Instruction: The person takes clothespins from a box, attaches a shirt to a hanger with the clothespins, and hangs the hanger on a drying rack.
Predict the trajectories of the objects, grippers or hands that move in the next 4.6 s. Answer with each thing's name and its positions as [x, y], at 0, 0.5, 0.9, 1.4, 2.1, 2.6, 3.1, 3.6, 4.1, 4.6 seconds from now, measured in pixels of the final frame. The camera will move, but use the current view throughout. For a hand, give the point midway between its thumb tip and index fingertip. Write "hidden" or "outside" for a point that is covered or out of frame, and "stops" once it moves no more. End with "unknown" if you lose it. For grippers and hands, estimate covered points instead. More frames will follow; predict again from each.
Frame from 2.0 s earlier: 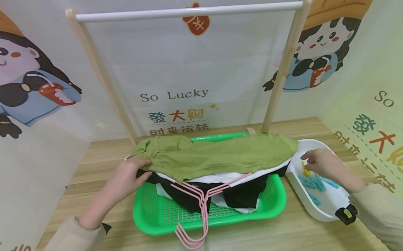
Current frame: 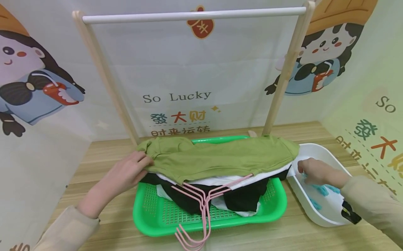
green T-shirt: [216, 156] [217, 152] [217, 150] [217, 150] [216, 150] [214, 150] [212, 150] [194, 151] [240, 146] [231, 148]
pink hanger: [206, 193] [209, 152] [208, 138] [207, 133] [207, 132] [207, 131] [207, 132] [208, 130] [209, 125] [209, 130]
blue clothespin: hidden [308, 170] [312, 165] [307, 162] [276, 159] [254, 156] [225, 156] [202, 156] [180, 148] [167, 143]
left hand: [149, 163] [148, 154] [149, 151] stops
right hand: [291, 174] [294, 168] [298, 164] [294, 158] [266, 156] [245, 154] [219, 154] [197, 153] [176, 147] [162, 141]

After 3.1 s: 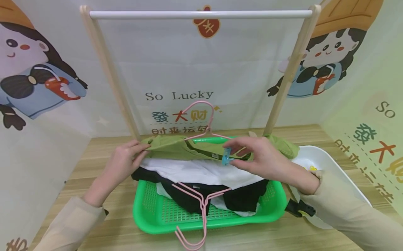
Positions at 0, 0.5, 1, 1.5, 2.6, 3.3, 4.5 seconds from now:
green T-shirt: [213, 150] [195, 150] [241, 146] [232, 148] [227, 150] [225, 150] [206, 151]
blue clothespin: [226, 156] [204, 155] [182, 147] [169, 141] [162, 144] stops
right hand: [221, 153] [200, 152] [179, 145] [165, 139] [158, 141] [156, 142] [198, 151]

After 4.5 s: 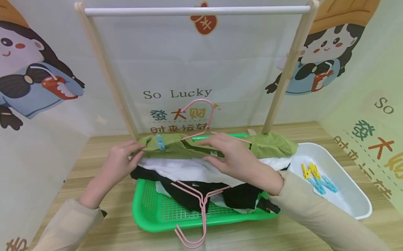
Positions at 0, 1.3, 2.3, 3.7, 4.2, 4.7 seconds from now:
green T-shirt: [205, 149] [216, 149] stops
right hand: [197, 150] [260, 150] [289, 150] [294, 162] [293, 163] unknown

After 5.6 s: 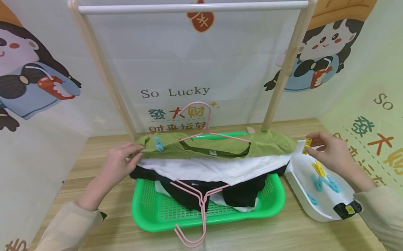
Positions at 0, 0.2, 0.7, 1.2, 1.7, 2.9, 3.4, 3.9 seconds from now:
yellow clothespin: [307, 146] [303, 145] [292, 142] [277, 141] [272, 142] stops
right hand: [294, 142] [291, 142] [283, 139] [270, 139] [265, 139] [261, 140] [263, 145] [264, 146]

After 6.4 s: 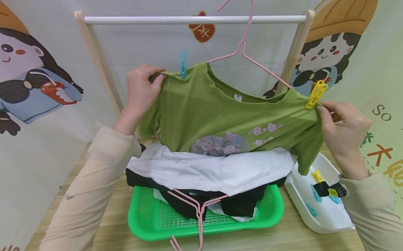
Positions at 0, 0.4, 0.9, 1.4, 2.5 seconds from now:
pink hanger: [242, 47] [245, 47] [245, 58] [243, 61] [243, 61]
blue clothespin: [183, 64] [187, 63] [190, 72] [191, 76] [194, 73]
yellow clothespin: [316, 94] [319, 94] [318, 103] [316, 105] [312, 108]
left hand: [163, 76] [166, 75] [171, 82] [173, 86] [176, 85]
right hand: [308, 104] [310, 104] [308, 112] [308, 115] [304, 116]

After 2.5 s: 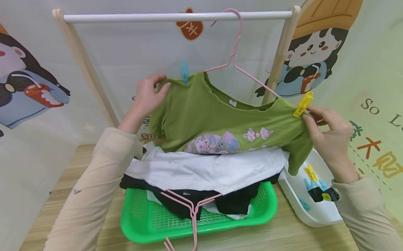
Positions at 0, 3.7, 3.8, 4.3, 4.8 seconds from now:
yellow clothespin: [310, 173] [308, 176] [308, 175] [309, 166] [308, 165]
left hand: [167, 84] [143, 175] [144, 175] stops
right hand: [294, 112] [290, 165] [291, 164] [295, 159] [293, 159]

